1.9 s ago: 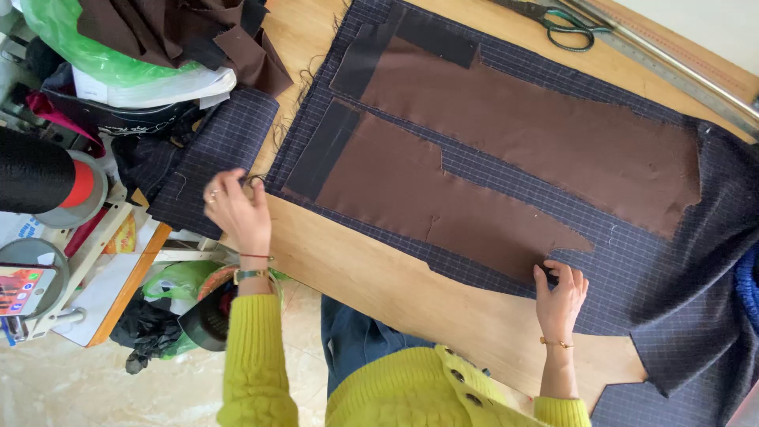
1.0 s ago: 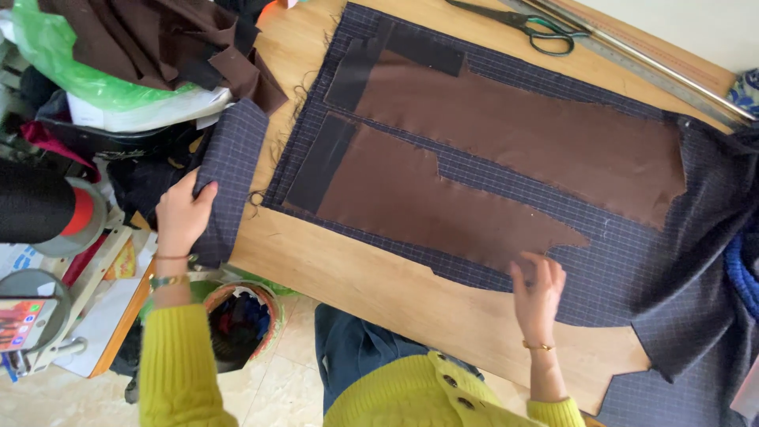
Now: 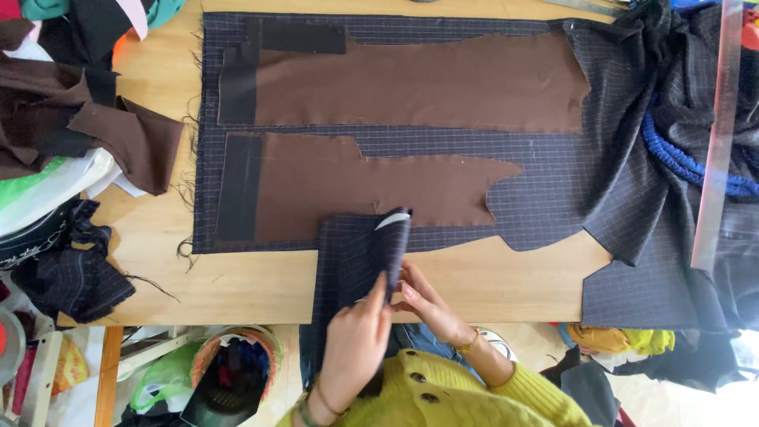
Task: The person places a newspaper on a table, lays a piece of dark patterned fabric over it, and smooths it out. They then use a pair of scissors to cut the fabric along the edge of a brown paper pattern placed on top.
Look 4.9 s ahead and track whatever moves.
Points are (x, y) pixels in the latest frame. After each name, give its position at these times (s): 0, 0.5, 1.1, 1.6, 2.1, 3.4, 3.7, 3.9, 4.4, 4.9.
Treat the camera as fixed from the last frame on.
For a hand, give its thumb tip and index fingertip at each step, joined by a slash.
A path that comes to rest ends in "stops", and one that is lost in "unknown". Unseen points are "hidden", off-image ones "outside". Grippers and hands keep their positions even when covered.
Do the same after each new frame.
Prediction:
navy checked cut fabric piece: (356, 267) (419, 280) (507, 264) (511, 273) (522, 259) (432, 278) (418, 279) (384, 279) (367, 271) (296, 270)
newspaper pattern piece: (394, 219) (437, 211) (535, 201) (577, 320) (618, 225) (540, 258) (539, 254) (532, 256) (541, 263) (492, 279)
left hand: (387, 308)/(386, 275) (379, 284)/(373, 266) (473, 298)/(465, 270) (466, 288)/(457, 254) (465, 288)/(455, 253) (388, 307)/(392, 273) (350, 298)/(353, 274) (306, 282)/(307, 282) (248, 285)/(258, 291) (254, 266)/(261, 276)
right hand: (403, 289)/(387, 264) (449, 266)/(446, 252) (520, 288)/(531, 258) (573, 263)/(571, 249) (594, 255)/(616, 247) (559, 247)/(589, 237) (562, 255)/(606, 245) (567, 253)/(605, 250) (581, 260)/(578, 242) (357, 335)/(362, 313)

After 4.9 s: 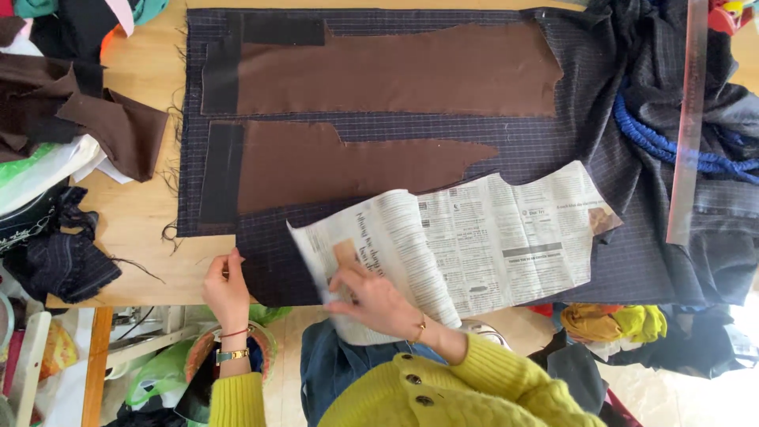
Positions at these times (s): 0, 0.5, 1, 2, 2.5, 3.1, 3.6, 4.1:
navy checked cut fabric piece: (275, 255) (255, 243) (239, 251) (237, 252) (238, 253) (236, 250) (235, 249) (214, 264)
newspaper pattern piece: (457, 251) (437, 256) (432, 259) (418, 257) (414, 258) (418, 256) (421, 261) (421, 279)
left hand: (233, 251)/(241, 261) (281, 270)/(250, 270) (258, 257)/(248, 264) (254, 256)/(244, 269) (256, 256)/(241, 261) (255, 258)/(220, 261) (251, 263)/(241, 274) (235, 266)/(224, 278)
right hand: (327, 308)/(332, 287) (402, 281)/(395, 263) (409, 272)/(406, 250) (570, 245)/(597, 240) (574, 241)/(590, 246) (582, 244)/(591, 250) (569, 244)/(584, 250) (580, 265)/(588, 269)

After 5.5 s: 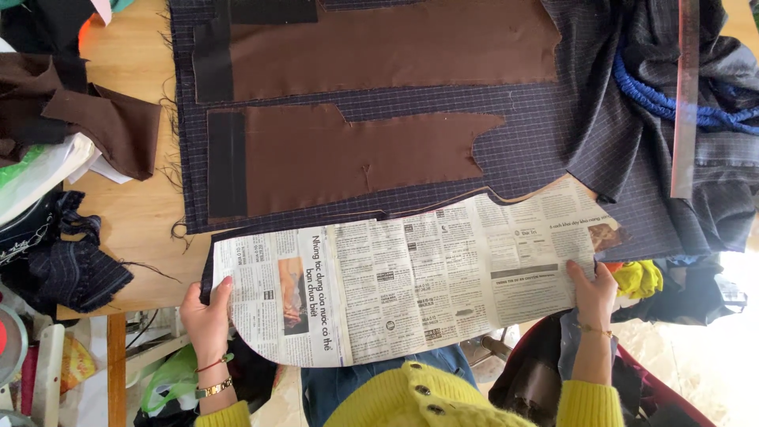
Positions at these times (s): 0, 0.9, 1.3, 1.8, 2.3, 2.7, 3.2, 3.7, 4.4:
navy checked cut fabric piece: (209, 267) (210, 266) (211, 266) (211, 265) (211, 265) (216, 261) (218, 249) (214, 267) (215, 264)
left hand: (227, 280)/(221, 291) (227, 280)/(220, 291) (229, 279)/(225, 288) (228, 280)/(223, 288) (229, 280)/(224, 286) (230, 282)/(204, 272) (241, 280)/(239, 257) (293, 260)/(240, 258) (309, 261)/(251, 246)
right hand: (571, 265)/(575, 271) (568, 262)/(573, 270) (568, 262)/(573, 272) (566, 262)/(572, 270) (565, 262)/(592, 261) (566, 261)/(597, 262) (568, 260)/(588, 256) (567, 260)/(572, 246) (503, 234)/(536, 222)

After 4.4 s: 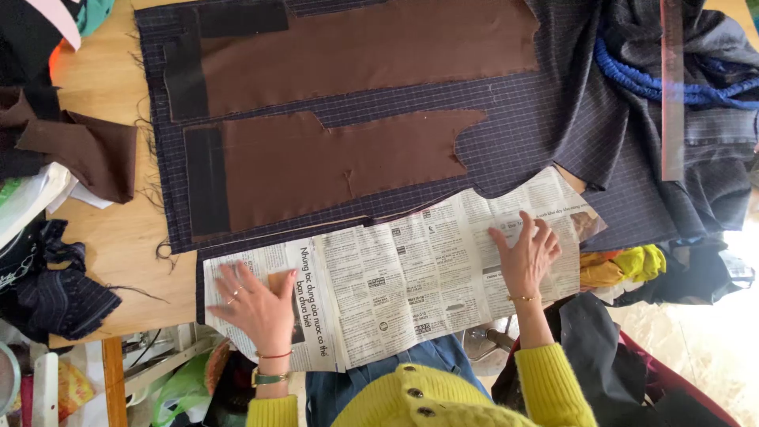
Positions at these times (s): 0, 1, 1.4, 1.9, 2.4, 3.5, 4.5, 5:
left hand: (296, 272)/(235, 261) (300, 238)/(291, 240) (296, 235)/(287, 239) (378, 264)/(367, 234) (398, 275)/(383, 238) (393, 279)/(376, 245) (351, 276)/(329, 248) (250, 290)/(207, 291)
right hand: (491, 230)/(524, 215) (459, 230)/(472, 218) (460, 230)/(470, 217) (459, 231)/(466, 212) (463, 227)/(472, 208) (444, 231)/(449, 207) stops

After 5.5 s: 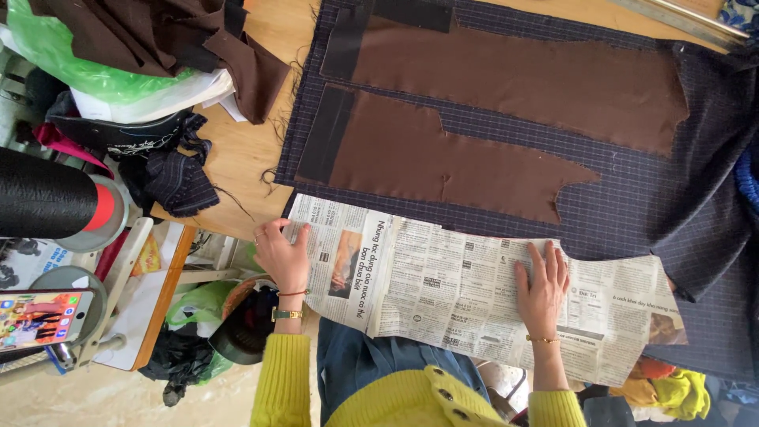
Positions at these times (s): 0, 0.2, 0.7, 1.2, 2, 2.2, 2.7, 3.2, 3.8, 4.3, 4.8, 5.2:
navy checked cut fabric piece: (288, 209) (289, 206) (293, 204) (297, 202) (305, 201) (310, 209) (310, 209) (304, 217) stops
left hand: (307, 228)/(286, 224) (306, 223)/(284, 215) (295, 216)/(287, 222) (294, 218)/(282, 222) (296, 215)/(285, 222) (306, 215)/(276, 210) (496, 301)/(495, 261) (495, 302)/(495, 262) (491, 289)/(484, 260) (472, 261)/(461, 240) stops
right hand: (516, 265)/(529, 247) (516, 265)/(530, 246) (517, 266)/(531, 247) (519, 266)/(532, 246) (526, 265)/(536, 245) (526, 265)/(535, 245) (521, 268)/(534, 247) (559, 245)/(574, 236) stops

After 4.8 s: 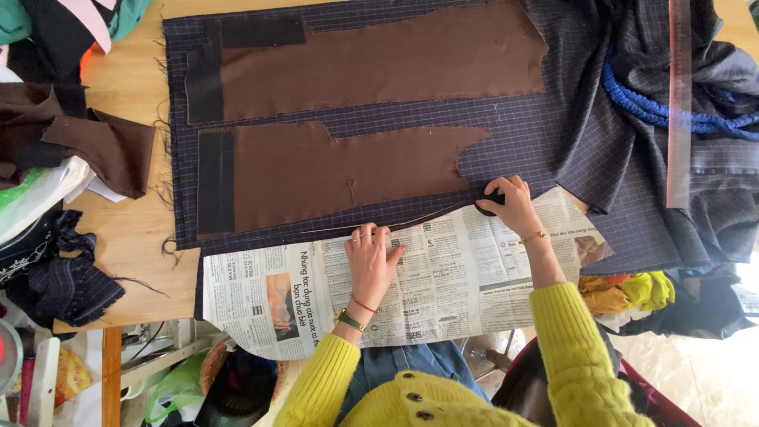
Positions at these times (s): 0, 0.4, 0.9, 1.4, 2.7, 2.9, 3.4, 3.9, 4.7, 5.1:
navy checked cut fabric piece: (199, 280) (200, 279) (199, 279) (200, 280) (207, 276) (207, 278) (204, 280) (203, 280) (196, 284) (185, 287)
left hand: (403, 251)/(386, 238) (402, 253)/(388, 238) (436, 267)/(431, 243) (437, 271)/(429, 239) (484, 245)/(477, 216) (477, 242)/(475, 219) (463, 240)/(466, 224) (463, 245)/(472, 217) (460, 241)/(466, 223) (369, 259)/(358, 235)

